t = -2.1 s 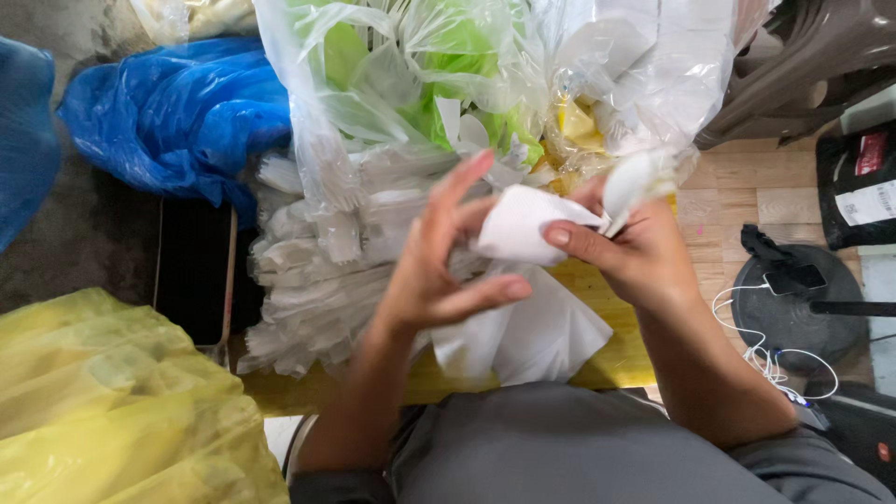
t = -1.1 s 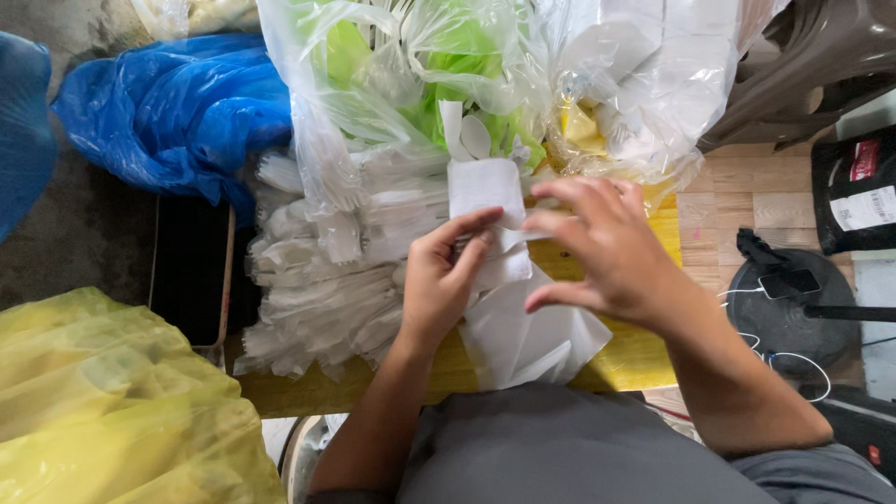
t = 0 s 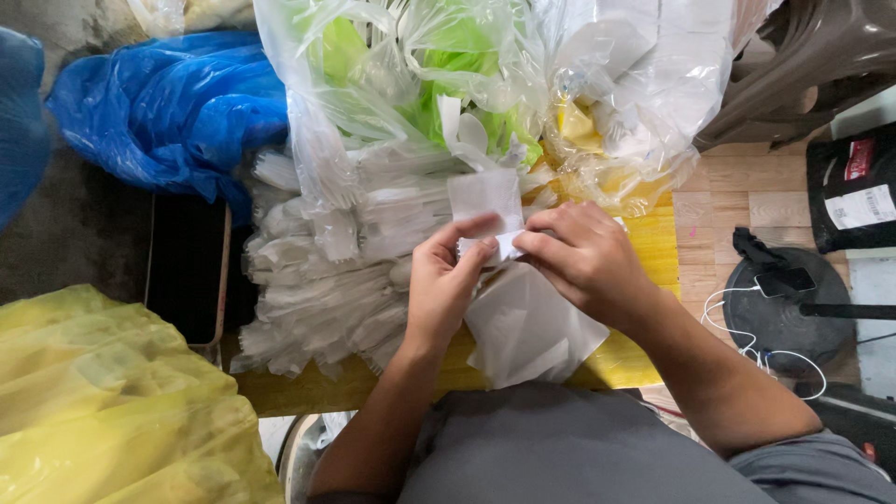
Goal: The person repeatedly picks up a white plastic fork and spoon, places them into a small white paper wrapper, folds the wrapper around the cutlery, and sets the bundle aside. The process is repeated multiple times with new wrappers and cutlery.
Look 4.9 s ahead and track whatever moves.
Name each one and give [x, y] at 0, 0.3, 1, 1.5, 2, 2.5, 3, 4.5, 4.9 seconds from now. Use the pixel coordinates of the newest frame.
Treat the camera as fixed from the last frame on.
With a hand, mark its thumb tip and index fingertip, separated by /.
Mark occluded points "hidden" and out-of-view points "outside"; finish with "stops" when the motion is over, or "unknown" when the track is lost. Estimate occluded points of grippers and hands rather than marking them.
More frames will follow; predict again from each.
white paper napkin wrapper: [486, 213] [506, 221] [477, 237] [529, 244] [564, 266] [602, 245] [610, 221] [584, 317] [607, 266]
white plastic fork and spoon pair: hidden hidden hidden [551, 248] [592, 269] [631, 263] [641, 238] [629, 314] [643, 275]
small clear plastic bag: hidden hidden hidden hidden hidden hidden [535, 319] [501, 236] [530, 194]
left hand: [490, 245]/[491, 217] [503, 248]/[497, 219] [486, 254]/[491, 238] [524, 260]/[527, 234] [560, 262]/[558, 245] [567, 184]/[571, 170] [536, 329]/[489, 310] [613, 306]/[591, 294] [583, 304]/[599, 291]
right hand: [524, 263]/[517, 242] [548, 266]/[541, 245] [513, 269]/[510, 237] [542, 261]/[536, 222] [578, 283]/[577, 259] [623, 275]/[632, 267] [635, 252]/[641, 232] [621, 334]/[617, 311] [634, 293]/[631, 271]

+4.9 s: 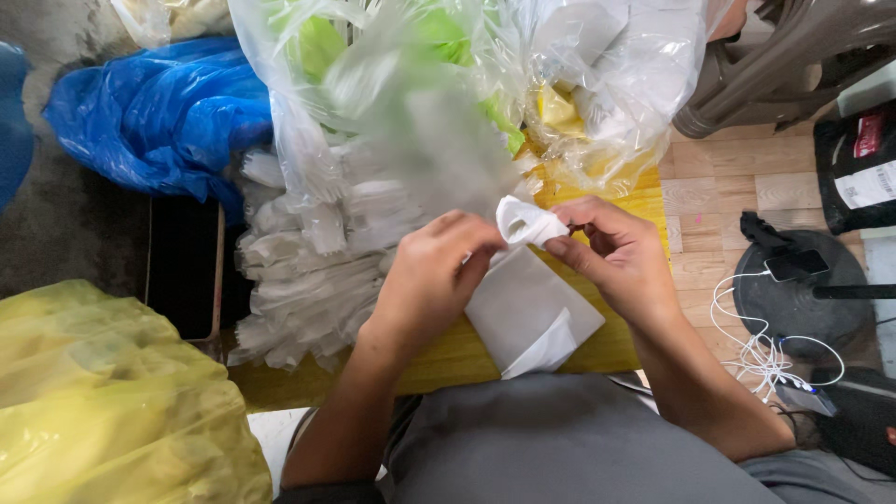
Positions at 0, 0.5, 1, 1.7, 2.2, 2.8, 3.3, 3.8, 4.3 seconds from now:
white paper napkin wrapper: [528, 221] [496, 238] [520, 235] [559, 171] [542, 181] [537, 192] [467, 188] [491, 223] hidden
white plastic fork and spoon pair: [563, 228] [555, 238] [547, 249] [573, 199] [560, 206] [549, 219] [490, 223] [511, 247] [486, 266]
small clear plastic bag: [427, 140] [410, 157] [388, 153] [497, 121] [499, 163] [537, 217] [497, 227] [515, 247] [493, 276]
left hand: [490, 252]/[501, 237] [502, 247]/[498, 212] [488, 239]/[505, 197] [484, 215]/[422, 163] [557, 226]/[551, 185] [537, 224]/[537, 204] [483, 218]/[490, 199] [522, 242]/[525, 223] [480, 197]/[470, 229]
right hand: [554, 247]/[552, 225] [532, 303]/[535, 275] [539, 260]/[545, 244] [566, 207]/[572, 189] [564, 220]/[576, 181] [558, 231]/[565, 220] [554, 274]/[553, 262] [537, 284]/[515, 236] [509, 281]/[503, 305]

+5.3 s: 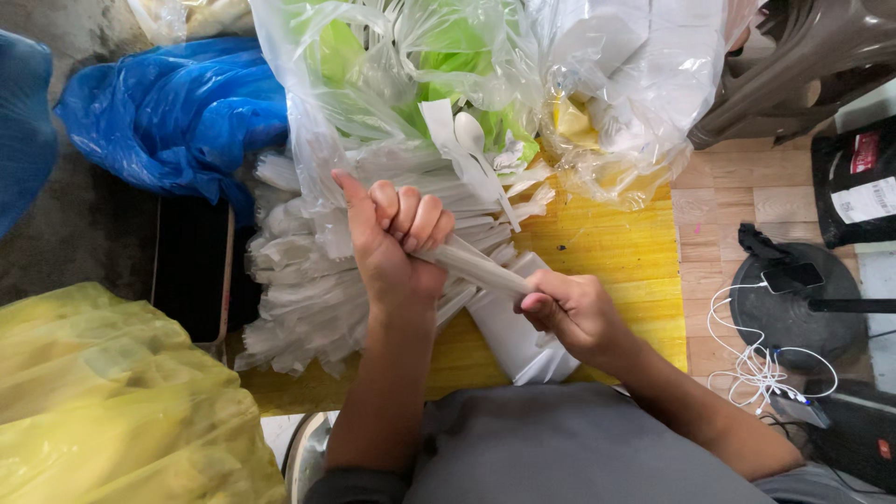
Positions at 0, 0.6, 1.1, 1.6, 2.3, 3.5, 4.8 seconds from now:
white paper napkin wrapper: hidden [434, 281] [420, 299] hidden hidden hidden hidden
white plastic fork and spoon pair: [455, 256] [450, 283] [431, 297] hidden hidden hidden hidden
small clear plastic bag: [469, 262] [453, 283] [495, 287] [590, 260] [576, 184] [542, 235] [548, 235]
left hand: [331, 175]/[379, 231] [600, 300]/[557, 278] [557, 259]/[541, 281] [595, 269]/[609, 238] [586, 202]/[568, 203] [545, 234]/[538, 217] [546, 212]/[545, 212]
right hand: [526, 301]/[532, 317] [570, 303]/[562, 292] [593, 292]/[602, 279] [595, 218]/[597, 224] [599, 179]/[599, 205] [561, 241]/[606, 213] [558, 225]/[607, 213]

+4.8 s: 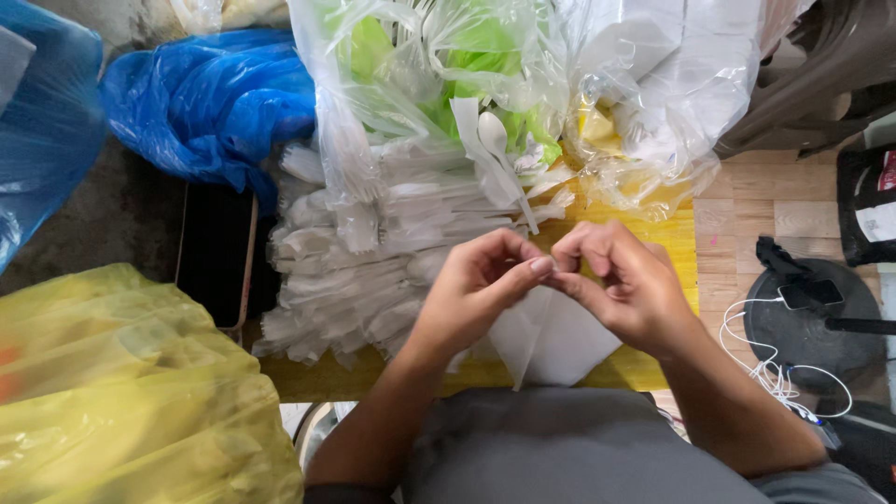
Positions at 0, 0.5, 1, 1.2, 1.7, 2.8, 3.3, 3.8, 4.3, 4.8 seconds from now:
white paper napkin wrapper: hidden [337, 218] [311, 229] stops
small clear plastic bag: [550, 269] [287, 161] [298, 165] stops
white plastic spoon: hidden hidden hidden hidden hidden hidden [535, 153] [552, 245] [555, 225] [557, 206]
curled white paper napkin: [482, 151] [482, 151] [482, 151] [482, 151] [482, 151] [482, 151] [482, 151] [482, 151] [482, 151] [551, 181]
left hand: [544, 262]/[544, 259] [246, 65]/[253, 74] [507, 205]/[491, 204] [527, 223]/[514, 223] [622, 96]/[610, 100] [501, 80]/[492, 74] [489, 203]/[477, 209] [484, 212]/[479, 201] [551, 219]/[528, 207] [517, 167]/[522, 167]
right hand: [556, 273]/[605, 268] [617, 226]/[641, 211] [580, 251]/[580, 243] [572, 250]/[573, 241] [591, 248]/[591, 237] [619, 254]/[618, 243] [587, 257]/[570, 254] [572, 237]/[553, 204] [565, 227]/[543, 193] [591, 216]/[568, 182]

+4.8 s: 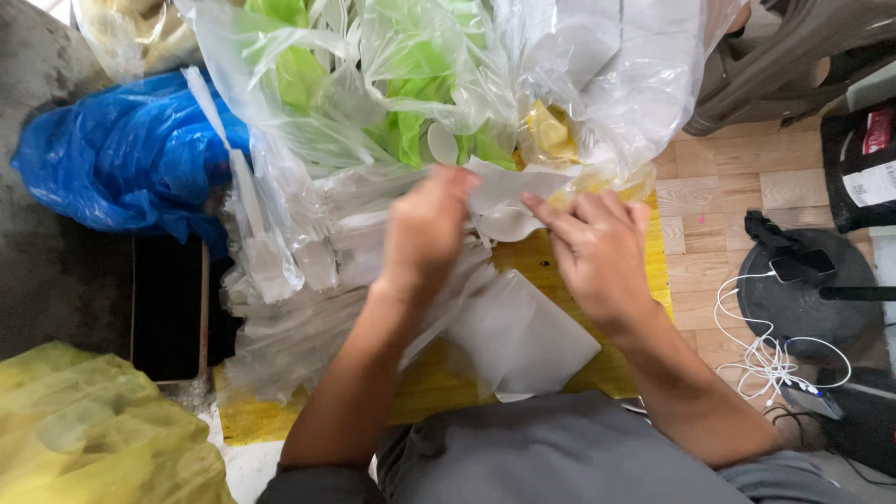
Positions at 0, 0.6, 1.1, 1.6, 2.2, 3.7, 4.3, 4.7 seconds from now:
white plastic spoon: [515, 224] [536, 251] [560, 272] [551, 248] [483, 259] [653, 228] [639, 227] [568, 222]
white plastic fork: hidden hidden hidden [409, 193] [482, 256] [653, 226] [640, 226] [569, 219]
white paper napkin wrapper: hidden hidden hidden hidden hidden hidden [553, 272] [512, 266]
curled white paper napkin: [511, 193] [509, 188] [509, 188] [509, 188] [509, 188] [490, 143] [216, 156] [216, 156]
left hand: [465, 191]/[469, 191] [345, 33]/[336, 35] [342, 46]/[325, 32] [404, 202]/[408, 188] [479, 282]/[489, 291] [584, 85]/[582, 69] [528, 291]/[519, 290] [483, 288]/[485, 238]
right hand: [551, 231]/[523, 199] [571, 260]/[543, 228] [593, 284]/[568, 253] [563, 276]/[558, 253] [509, 303]/[486, 276] [656, 265]/[630, 245] [613, 283]/[606, 238] [535, 265]/[527, 249]

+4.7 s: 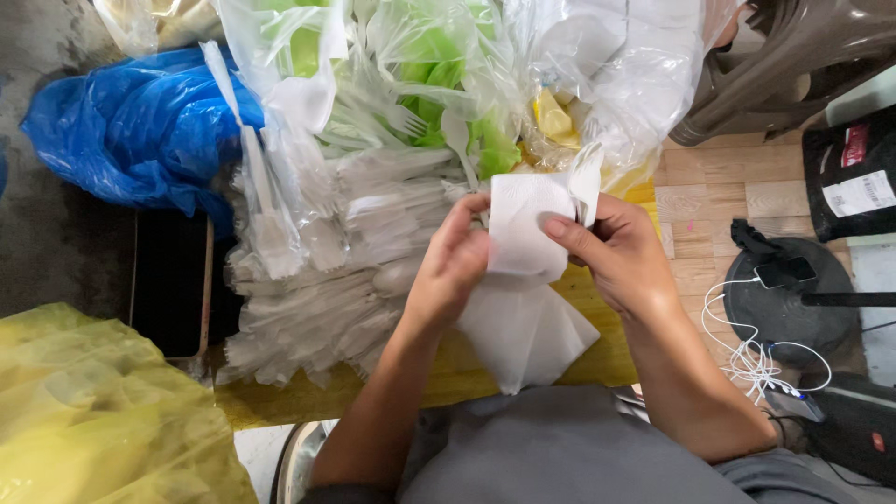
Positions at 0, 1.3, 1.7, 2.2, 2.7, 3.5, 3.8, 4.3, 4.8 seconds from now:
white plastic spoon: [585, 185] hidden hidden hidden hidden hidden [535, 267] [579, 250] [559, 269]
white plastic fork: [587, 182] hidden hidden hidden hidden hidden [535, 267] [579, 250] [559, 269]
white paper napkin wrapper: [529, 227] [472, 204] [469, 209] [473, 212] [476, 238] [516, 255] [518, 263] [551, 231] [526, 260]
left hand: [503, 245]/[504, 200] [477, 235]/[485, 213] [478, 236]/[483, 218] [472, 232]/[439, 184] [487, 247]/[492, 238] [508, 287]/[519, 251] [505, 268]/[517, 245] [467, 309]/[443, 293] [428, 302]/[417, 295]
right hand: [551, 227]/[543, 213] [503, 253]/[512, 235] [497, 266]/[511, 233] [512, 254]/[503, 231] [513, 255]/[512, 231] [536, 249]/[508, 223] [531, 280]/[511, 254] [579, 257]/[578, 247] [560, 284]/[552, 266]

